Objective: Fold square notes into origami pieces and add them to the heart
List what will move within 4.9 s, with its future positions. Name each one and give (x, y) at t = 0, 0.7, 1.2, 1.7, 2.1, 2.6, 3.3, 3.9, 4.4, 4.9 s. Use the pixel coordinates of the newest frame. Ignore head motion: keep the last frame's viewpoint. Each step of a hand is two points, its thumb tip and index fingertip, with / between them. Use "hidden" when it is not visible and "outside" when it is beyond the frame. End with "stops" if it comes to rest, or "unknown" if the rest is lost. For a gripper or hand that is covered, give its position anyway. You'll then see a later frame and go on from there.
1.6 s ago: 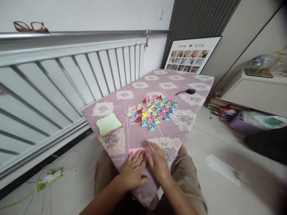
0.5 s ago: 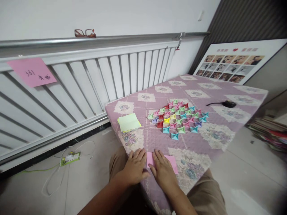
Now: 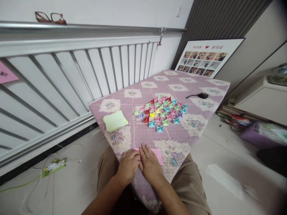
pink square note paper: (146, 156) (147, 156) (146, 156) (149, 161) (151, 160) stops
left hand: (138, 161)/(142, 155) (139, 163)/(142, 157) (140, 163)/(141, 160) (142, 170)/(143, 167) (137, 165)/(139, 165) (138, 160)/(137, 163) (138, 159)/(135, 162) (145, 167)/(149, 164) (140, 170)/(146, 165) (131, 168)/(138, 165)
right hand: (142, 162)/(139, 148) (166, 157)/(166, 149) (148, 164)/(146, 158) (153, 168)/(149, 166) (152, 168)/(151, 169) (152, 163)/(155, 168) (152, 162)/(155, 168) (154, 162)/(155, 165) (150, 172)/(146, 165) (153, 171)/(150, 165)

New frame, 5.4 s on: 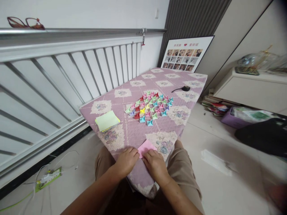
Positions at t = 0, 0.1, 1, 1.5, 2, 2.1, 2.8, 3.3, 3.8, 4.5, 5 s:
left hand: (137, 159)/(139, 157) (136, 158)/(139, 156) (136, 147)/(140, 147) (135, 159)/(138, 151) (139, 162)/(142, 156) (140, 160)/(142, 156) (134, 150)/(134, 152) (134, 149)/(132, 151) (134, 149)/(132, 151) (143, 163)/(144, 154) (142, 165)/(143, 153)
right hand: (144, 157)/(144, 157) (144, 157)/(144, 157) (145, 153)/(145, 156) (149, 149)/(149, 144) (148, 153)/(146, 154) (145, 156)/(145, 155) (145, 151)/(146, 153) (145, 150)/(148, 155) (145, 151)/(148, 155) (147, 150)/(148, 153) (149, 160)/(146, 154)

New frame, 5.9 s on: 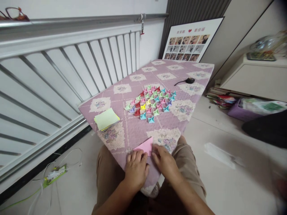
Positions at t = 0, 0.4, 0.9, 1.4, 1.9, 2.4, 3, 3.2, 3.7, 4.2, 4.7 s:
pink square note paper: (145, 148) (145, 147) (148, 149) (144, 154) (141, 158) (140, 162) (139, 164) (140, 164) (140, 164) (141, 164) (144, 162)
left hand: (147, 165)/(148, 154) (147, 165)/(147, 154) (139, 159)/(138, 152) (144, 159)/(144, 157) (139, 158)/(140, 157) (138, 162)/(140, 158) (138, 164)/(140, 162) (138, 165)/(140, 162) (139, 166)/(140, 163) (138, 165)/(141, 162) (139, 165)/(140, 153)
right hand: (154, 153)/(152, 146) (149, 147)/(153, 134) (149, 153)/(156, 139) (146, 158)/(151, 144) (155, 157)/(152, 152) (148, 164)/(147, 163) (147, 165)/(145, 164) (147, 164)/(145, 164) (147, 168)/(145, 166) (148, 168)/(145, 168) (147, 165)/(144, 164)

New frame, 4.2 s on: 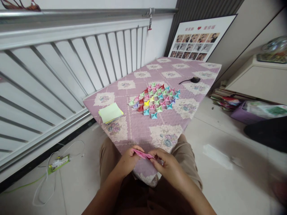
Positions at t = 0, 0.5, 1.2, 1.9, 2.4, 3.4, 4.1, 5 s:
pink square note paper: (144, 155) (147, 153) (149, 155) (149, 165) (149, 166) (150, 170) (150, 159) (152, 153)
left hand: (141, 156)/(144, 153) (142, 156)/(144, 145) (147, 158)/(151, 156) (142, 164)/(143, 167) (142, 163)/(143, 169) (145, 182)/(149, 172) (147, 167)/(149, 163) (155, 159)/(154, 159)
right hand: (151, 158)/(148, 158) (150, 155)/(148, 155) (152, 157)/(149, 146) (153, 166)/(148, 169) (156, 170)/(143, 170) (156, 177)/(150, 176) (154, 161)/(151, 164) (154, 158)/(156, 163)

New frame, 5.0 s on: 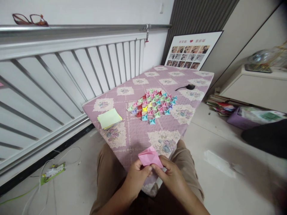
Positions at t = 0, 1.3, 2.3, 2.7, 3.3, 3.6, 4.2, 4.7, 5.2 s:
pink square note paper: (150, 159) (150, 162) (145, 155) (144, 154) (145, 150) stops
left hand: (153, 165)/(152, 165) (147, 164)/(148, 168) (139, 152)/(139, 153) (138, 151)/(137, 153) (138, 147)/(137, 147) (144, 162)/(145, 155) (144, 165)/(146, 155) stops
right hand: (152, 164)/(154, 169) (152, 153)/(152, 159) (147, 146)/(148, 150) (146, 145)/(147, 148) (146, 142)/(145, 139) (147, 142)/(146, 139) (142, 161)/(141, 148) (153, 166)/(151, 152) (147, 146)/(148, 139)

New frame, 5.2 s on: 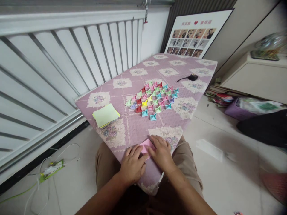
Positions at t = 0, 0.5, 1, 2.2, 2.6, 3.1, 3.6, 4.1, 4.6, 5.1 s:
left hand: (145, 164)/(149, 155) (143, 148)/(142, 149) (142, 147)/(144, 144) (140, 149)/(141, 148) (139, 154)/(144, 149) (140, 158)/(146, 151) stops
right hand: (149, 145)/(149, 136) (149, 145)/(149, 139) (151, 147)/(152, 149) (153, 153)/(152, 153) (155, 157)/(151, 153) (151, 161)/(146, 153) (156, 151)/(154, 144) (152, 145)/(151, 144) (151, 146)/(150, 140) (151, 148)/(150, 141)

